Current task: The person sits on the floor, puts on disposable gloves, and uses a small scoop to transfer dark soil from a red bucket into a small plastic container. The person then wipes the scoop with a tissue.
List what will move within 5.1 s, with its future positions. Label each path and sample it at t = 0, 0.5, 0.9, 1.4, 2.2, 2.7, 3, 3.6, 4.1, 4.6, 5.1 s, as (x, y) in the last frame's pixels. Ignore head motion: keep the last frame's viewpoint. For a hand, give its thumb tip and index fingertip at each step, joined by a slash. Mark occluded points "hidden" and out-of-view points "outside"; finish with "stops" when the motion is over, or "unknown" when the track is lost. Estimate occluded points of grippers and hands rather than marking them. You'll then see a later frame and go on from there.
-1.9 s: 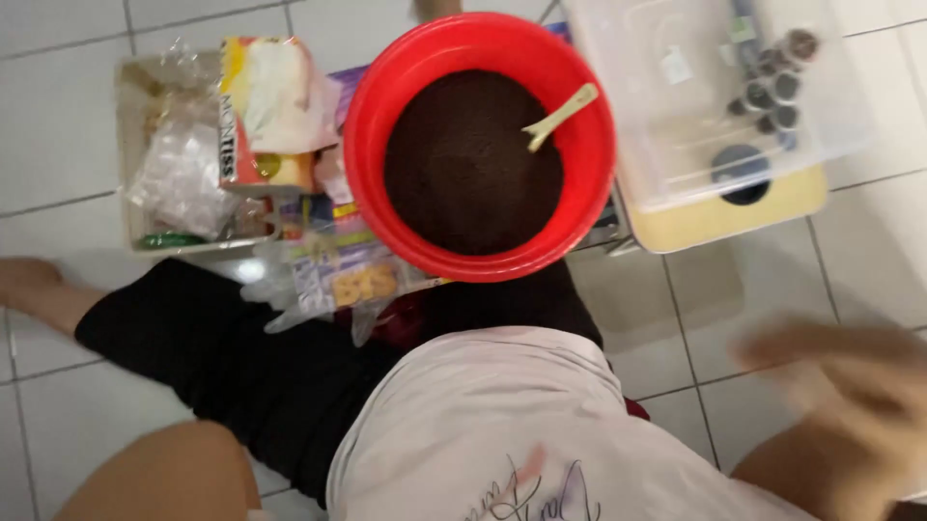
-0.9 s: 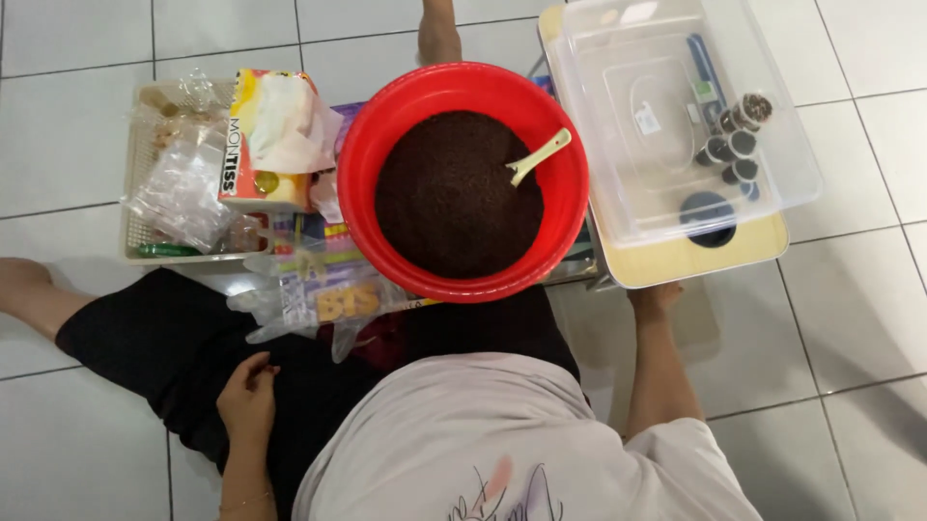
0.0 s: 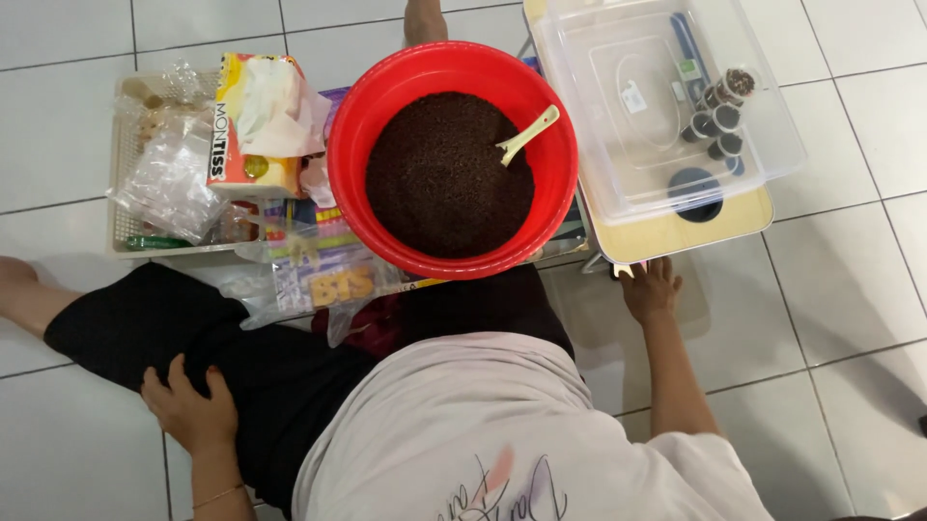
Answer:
left hand: (204, 369)/(178, 357) (204, 370)/(176, 358) (203, 369)/(175, 357) (203, 369)/(176, 357) (204, 369)/(176, 357) (204, 370)/(177, 358) (205, 370)/(178, 358) (202, 368)/(159, 362) (204, 371)/(163, 363) (205, 371)/(164, 362) (267, 375)/(276, 345)
right hand: (621, 274)/(628, 257) (634, 268)/(645, 260) (628, 250)/(650, 229) (610, 279)/(641, 266) (649, 281)/(657, 260) (632, 280)/(634, 268) (627, 285)/(623, 270) (584, 315)/(581, 303) (621, 286)/(631, 270) (597, 305)/(592, 295) (539, 293)/(525, 286)

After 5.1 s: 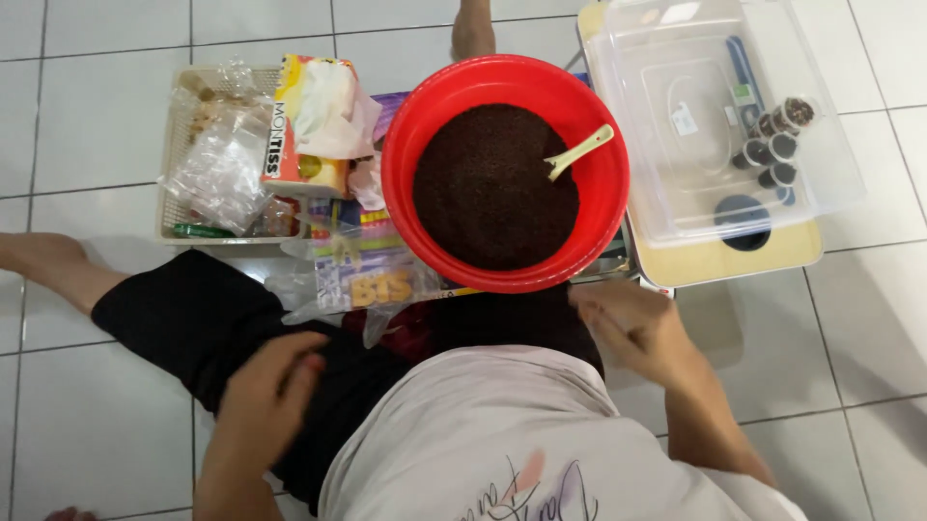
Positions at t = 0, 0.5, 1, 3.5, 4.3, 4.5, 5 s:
clear disposable plastic glove: (358, 284) (358, 284) (352, 294) (504, 219) (499, 199) (507, 203) (508, 203)
right hand: (586, 308)/(570, 300) (429, 309)/(423, 302) (394, 310)/(393, 302) (663, 452)/(649, 410) (560, 212)/(567, 172) (565, 205)/(565, 174) (574, 201)/(573, 183)

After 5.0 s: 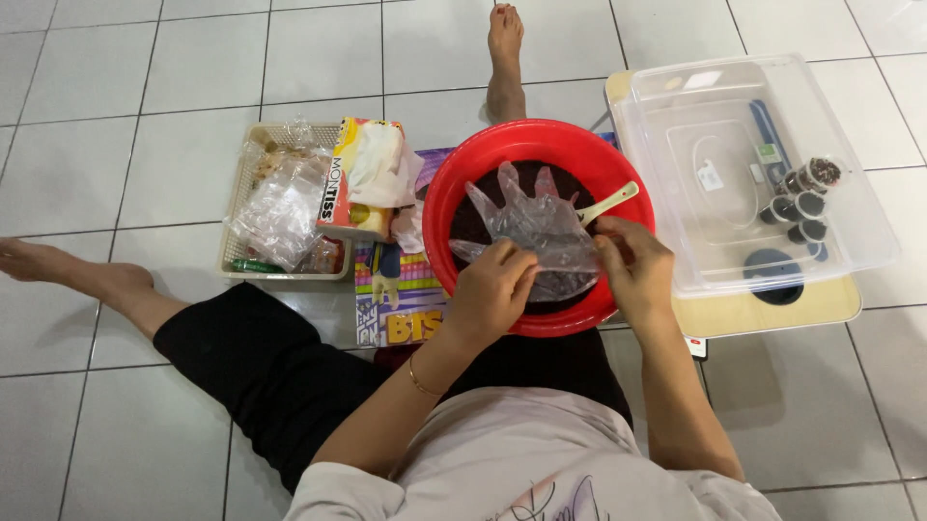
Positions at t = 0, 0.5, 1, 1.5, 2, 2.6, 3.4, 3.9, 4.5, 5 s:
clear disposable plastic glove: (539, 239) (550, 230) (561, 216) (579, 223) (587, 234) (591, 250) (604, 241) (610, 249) stops
left hand: (539, 268)/(534, 271) (570, 272)/(578, 252) (591, 299)/(616, 269) (593, 306)/(610, 285) (604, 329)/(630, 306) (567, 311)/(569, 317) (587, 319)/(592, 295) (577, 325)/(570, 317) (585, 337)/(581, 334) (602, 328)/(602, 312)
right hand: (601, 239)/(600, 222) (565, 285)/(561, 280) (513, 221)/(509, 178) (494, 231)/(501, 168) (511, 247)/(528, 151) (545, 228)/(549, 146) (671, 228)/(598, 137) (664, 216)/(612, 156) (674, 208)/(604, 145) (557, 211)/(624, 152)

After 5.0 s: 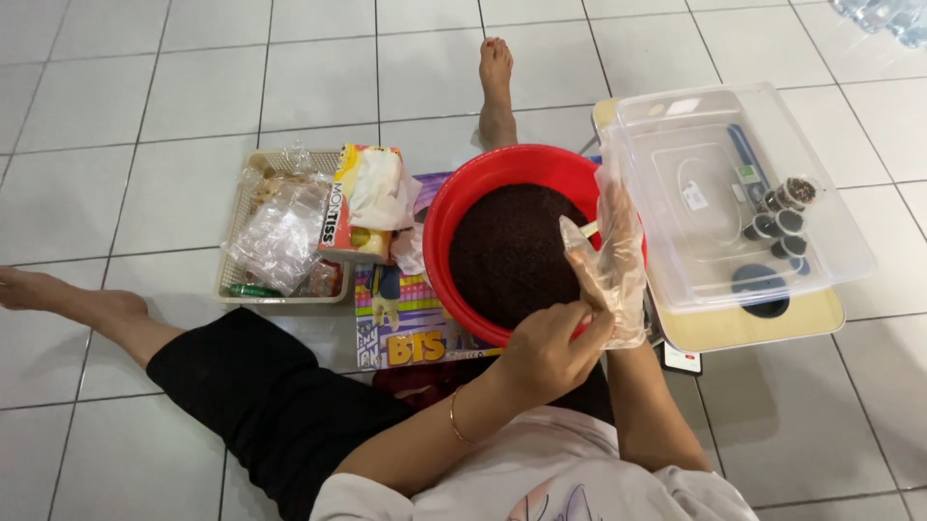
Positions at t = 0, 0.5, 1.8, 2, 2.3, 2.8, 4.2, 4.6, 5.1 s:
clear disposable plastic glove: (611, 268) (601, 268) (611, 292) (617, 288) (622, 280) (607, 284) (666, 294) (671, 298) hidden
left hand: (603, 340)/(603, 324) (622, 364)/(630, 365) (624, 328)/(619, 270) (645, 352)/(643, 319) (651, 390)/(652, 330) (627, 357)/(631, 295) (642, 399)/(634, 331) (625, 367)/(616, 357) (597, 363)/(591, 347)
right hand: (556, 228)/(618, 172) (599, 281)/(588, 181) (700, 261)/(620, 185) (709, 269)/(640, 188) (660, 287)/(643, 210) (541, 261)/(586, 198) (687, 239)/(707, 177) (733, 288)/(725, 195) (649, 259)/(729, 180)

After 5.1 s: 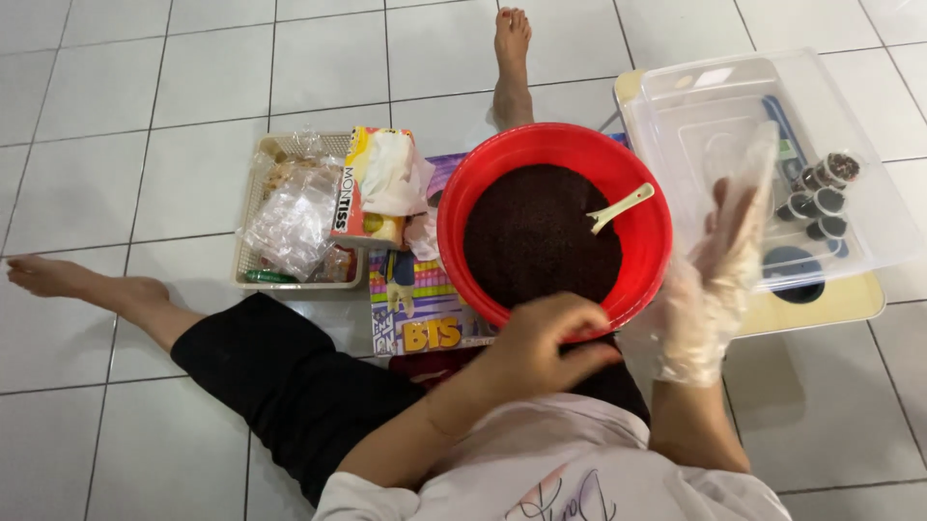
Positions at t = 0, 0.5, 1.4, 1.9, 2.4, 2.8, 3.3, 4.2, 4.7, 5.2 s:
left hand: (615, 356)/(609, 339) (560, 377)/(558, 374) (355, 277)/(356, 266) (347, 259)/(335, 252) (332, 257)/(324, 250) (322, 234)/(298, 215) (330, 233)/(313, 236) (323, 217)/(328, 206) (330, 187)/(329, 182) (307, 181)/(306, 176)
right hand: (674, 252)/(765, 165) (639, 245)/(696, 194) (646, 238)/(658, 220) (624, 238)/(632, 219) (595, 251)/(586, 233) (590, 253)/(579, 228) (584, 251)/(575, 225) (585, 258)/(577, 230) (588, 266)/(581, 228) (591, 266)/(580, 233)

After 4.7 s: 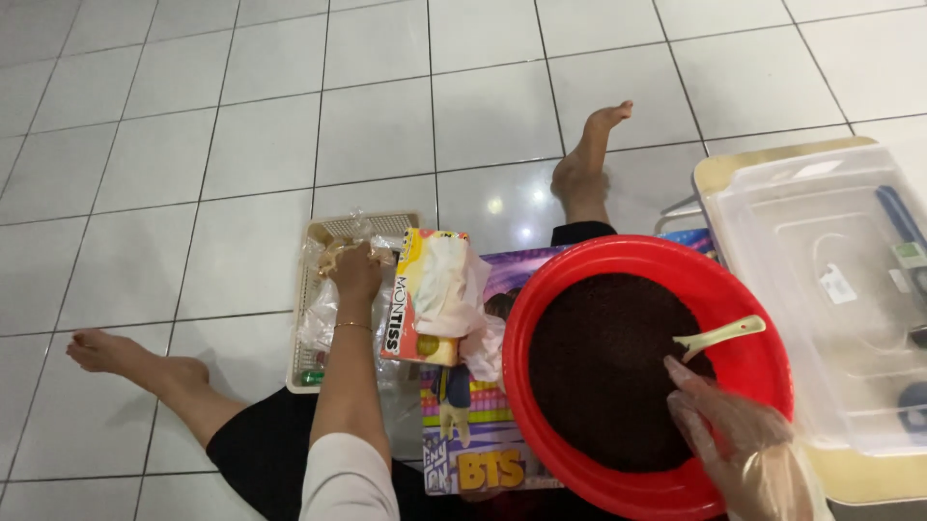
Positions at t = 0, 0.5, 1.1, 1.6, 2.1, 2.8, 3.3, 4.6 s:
small clear zip bag: hidden (356, 262) (364, 336) (654, 476) (672, 446) (688, 396) (634, 348) (650, 424)
left hand: (373, 258)/(372, 251) (351, 256)/(350, 251) (354, 323)/(360, 313) (584, 437)/(591, 407) (619, 436)/(611, 406) (687, 406)/(697, 386) (624, 387)/(635, 369) (634, 435)/(649, 337)
right hand: (682, 406)/(673, 359) (687, 410)/(672, 367) (681, 478)/(798, 465) (716, 484)/(766, 391) (710, 439)/(756, 362) (717, 412)/(802, 352) (693, 477)/(699, 452) (645, 447)/(667, 385)

